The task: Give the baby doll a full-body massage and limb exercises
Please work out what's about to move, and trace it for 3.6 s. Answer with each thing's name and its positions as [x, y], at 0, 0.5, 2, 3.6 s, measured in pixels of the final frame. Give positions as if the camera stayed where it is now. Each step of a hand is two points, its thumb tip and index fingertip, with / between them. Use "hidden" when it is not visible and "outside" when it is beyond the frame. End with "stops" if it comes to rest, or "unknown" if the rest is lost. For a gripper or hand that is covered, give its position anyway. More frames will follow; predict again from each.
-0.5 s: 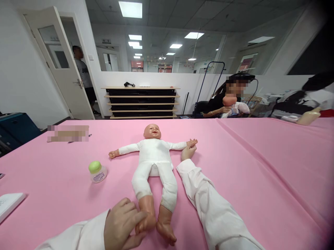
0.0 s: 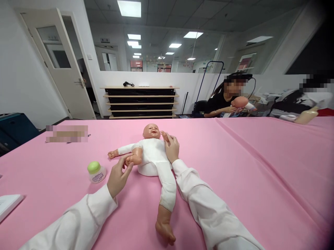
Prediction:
left hand: [132, 162]/[133, 157] [134, 163]/[134, 156] outside/[146, 235] [183, 143]/[184, 141]
right hand: [166, 140]/[166, 133] [169, 140]/[169, 132] [194, 141]/[196, 140] [185, 141]/[182, 141]

